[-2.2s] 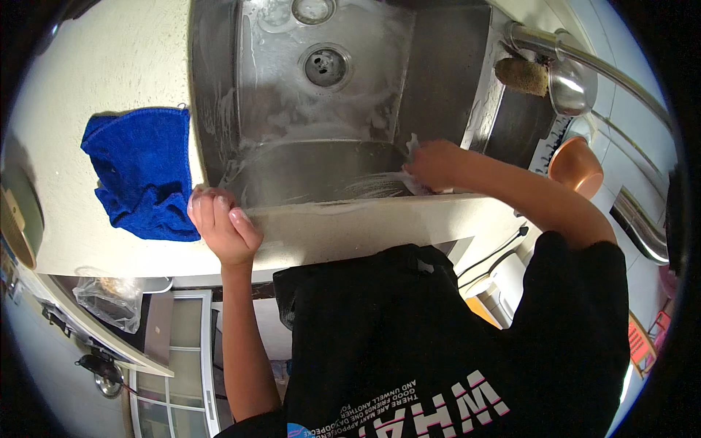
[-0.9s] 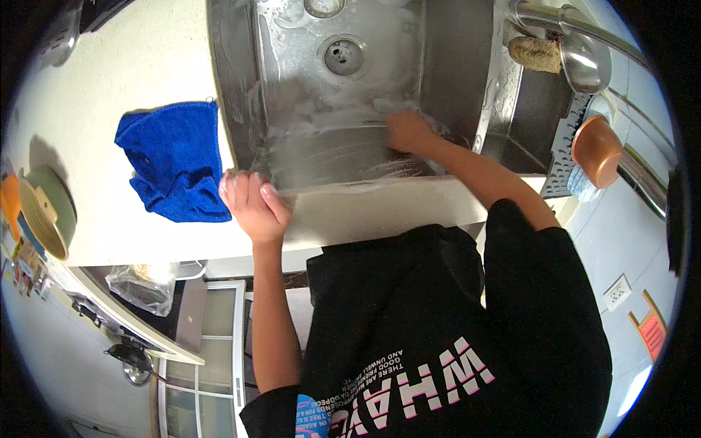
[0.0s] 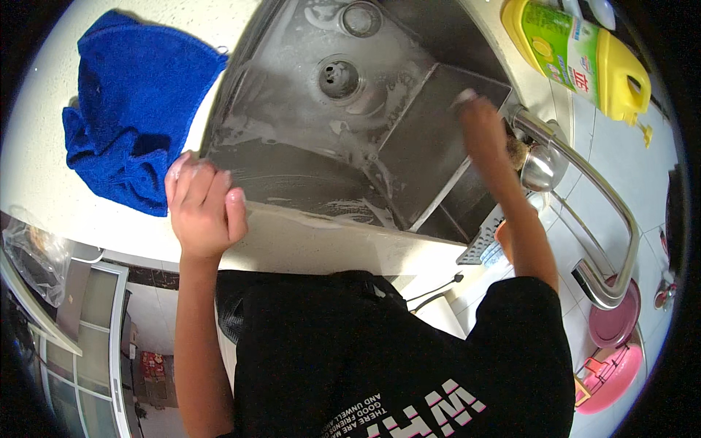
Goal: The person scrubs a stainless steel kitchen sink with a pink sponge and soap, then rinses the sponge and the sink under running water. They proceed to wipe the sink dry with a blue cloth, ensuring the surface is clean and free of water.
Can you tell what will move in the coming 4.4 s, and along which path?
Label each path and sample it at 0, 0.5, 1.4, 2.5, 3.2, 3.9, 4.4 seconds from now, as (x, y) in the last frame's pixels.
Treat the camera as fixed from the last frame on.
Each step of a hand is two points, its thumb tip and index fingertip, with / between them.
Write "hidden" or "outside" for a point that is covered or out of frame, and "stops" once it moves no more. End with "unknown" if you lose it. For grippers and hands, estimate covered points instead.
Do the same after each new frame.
pink sponge: (464, 101) (394, 173) (417, 158) (442, 108) (407, 180) (390, 171) (447, 125)
left hand: (236, 190)/(228, 181) (248, 189)/(240, 179) (251, 172)/(245, 172) (251, 178)/(247, 179) (376, 292)/(363, 285) (411, 284)/(406, 286) (414, 277)/(401, 273)
right hand: (459, 120)/(461, 115) (417, 185)/(416, 184) (441, 167)/(440, 161) (443, 124)/(446, 120) (415, 194)/(410, 182) (418, 155)/(421, 157) (443, 126)/(450, 106)

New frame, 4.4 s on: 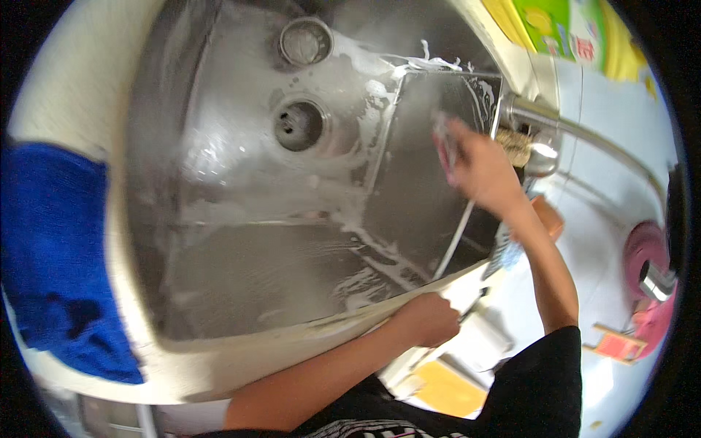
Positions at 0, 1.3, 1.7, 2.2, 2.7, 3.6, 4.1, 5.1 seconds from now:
pink sponge: (445, 147) outside outside outside (214, 108) outside (266, 46) (305, 111)
metal drain strainer basket: (306, 43) (306, 43) (306, 43) (263, 55) (215, 155) (257, 181) (291, 202) (291, 202)
left hand: (452, 327)/(437, 326) (103, 324)/(92, 328) (103, 328)/(96, 331) (107, 329)/(97, 328) (109, 325)/(96, 325) (102, 325)/(93, 322) (90, 302)/(91, 326) (413, 313)/(396, 310)
right hand: (441, 150)/(440, 122) outside outside outside/(253, 7) (217, 104)/(219, 94) outside (269, 68)/(268, 39) (300, 129)/(315, 106)

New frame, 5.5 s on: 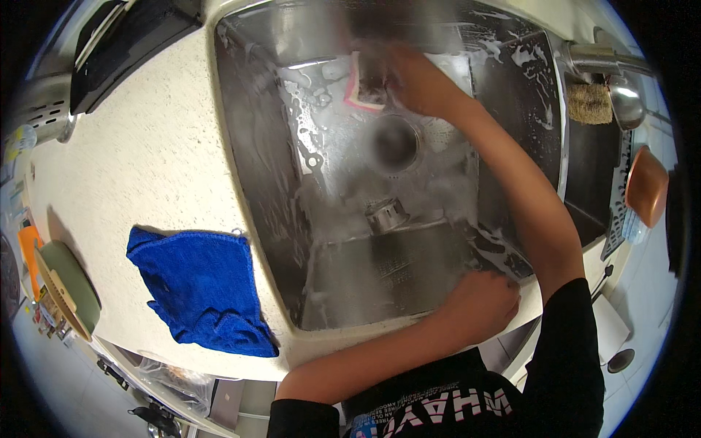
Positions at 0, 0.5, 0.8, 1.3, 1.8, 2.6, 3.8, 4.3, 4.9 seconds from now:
pink sponge: (365, 85) (370, 84) (301, 60) (417, 26) (327, 24) (336, 73) (485, 34) (518, 37) (479, 17)
left hand: (513, 303)/(502, 299) (514, 302)/(507, 294) (509, 311)/(503, 299) (504, 311)/(500, 298) (482, 321)/(476, 302) (499, 306)/(490, 300) (505, 307)/(490, 304) (509, 309)/(488, 307) (513, 302)/(488, 304)
right hand: (390, 84)/(364, 59) (385, 97)/(360, 83) (303, 54)/(288, 50) (433, 47)/(426, 31) (350, 38)/(388, 15) (353, 72)/(352, 49) (468, 30)/(469, 26) (534, 28)/(541, 30) (481, 22)/(486, 20)

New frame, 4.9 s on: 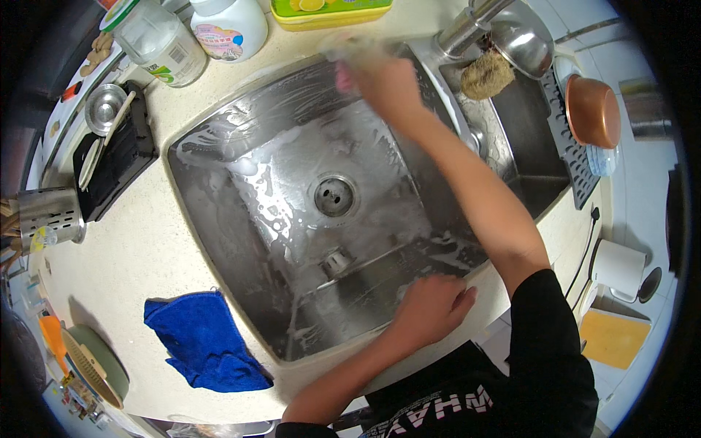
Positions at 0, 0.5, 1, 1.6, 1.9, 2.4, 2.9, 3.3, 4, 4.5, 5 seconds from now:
pink sponge: (350, 64) (372, 44) (329, 65) (299, 78) (367, 50) (353, 44) (362, 58) (364, 47) (328, 59) (177, 128) (185, 123)
right hand: (353, 67)/(358, 63) (368, 43)/(381, 34) (319, 81)/(316, 71) (296, 88)/(292, 74) (332, 78)/(334, 59) (358, 67)/(350, 48) (361, 71)/(344, 52) (359, 63)/(335, 45) (328, 74)/(311, 61) (202, 134)/(194, 132) (210, 124)/(199, 127)

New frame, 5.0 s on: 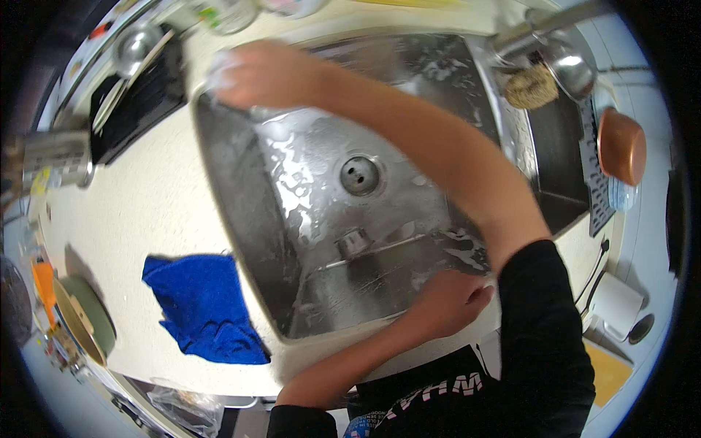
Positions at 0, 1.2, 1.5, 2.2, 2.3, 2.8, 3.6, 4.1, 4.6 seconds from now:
pink sponge: (220, 74) (398, 122) (343, 135) (285, 160) (266, 138) (201, 149) (239, 178) (243, 196) (262, 224)
left hand: (487, 291)/(470, 298) (494, 288)/(475, 299) (488, 294)/(477, 297) (494, 310)/(483, 302) (490, 317)/(483, 292) (495, 294)/(479, 305) (494, 313)/(493, 279) (492, 318)/(489, 281) (492, 301)/(487, 284)
right hand: (247, 80)/(234, 80) (399, 134)/(396, 119) (352, 149)/(341, 134) (297, 165)/(286, 151) (263, 130)/(267, 121) (221, 185)/(235, 192) (261, 217)/(265, 214) (228, 160)/(233, 168) (255, 215)/(270, 199)

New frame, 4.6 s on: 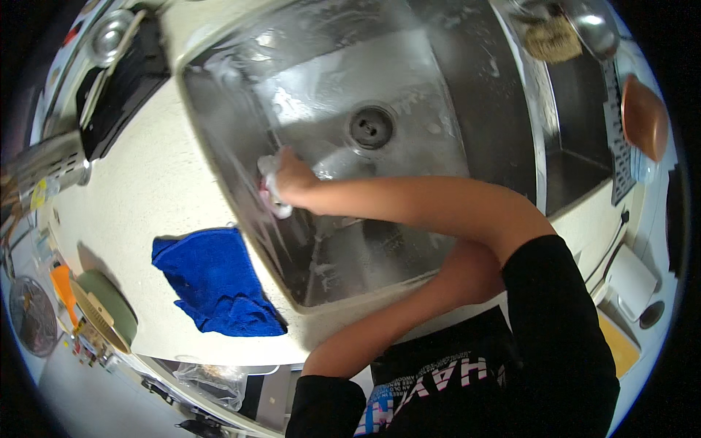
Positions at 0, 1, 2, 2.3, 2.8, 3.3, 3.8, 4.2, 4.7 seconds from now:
pink sponge: (273, 186) (510, 162) (509, 178) (348, 265) (323, 248) (424, 188) (387, 211) (350, 232) (299, 261)
metal drain strainer basket: (369, 200) (369, 200) (369, 200) (369, 200) (351, 187) (370, 128) stops
left hand: (516, 269)/(512, 249) (526, 253)/(513, 256) (545, 286)/(521, 287) (528, 335)/(512, 319) (525, 329)/(519, 310) (528, 325)/(517, 306) (530, 319)/(522, 305) (532, 313)/(529, 304) (533, 317)/(541, 308)
right hand: (264, 178)/(279, 160) (514, 141)/(516, 138) (521, 188)/(508, 181) (390, 271)/(393, 255) (357, 253)/(369, 243) (404, 217)/(406, 208) (430, 215)/(434, 210) (416, 232)/(412, 223) (323, 270)/(328, 264)

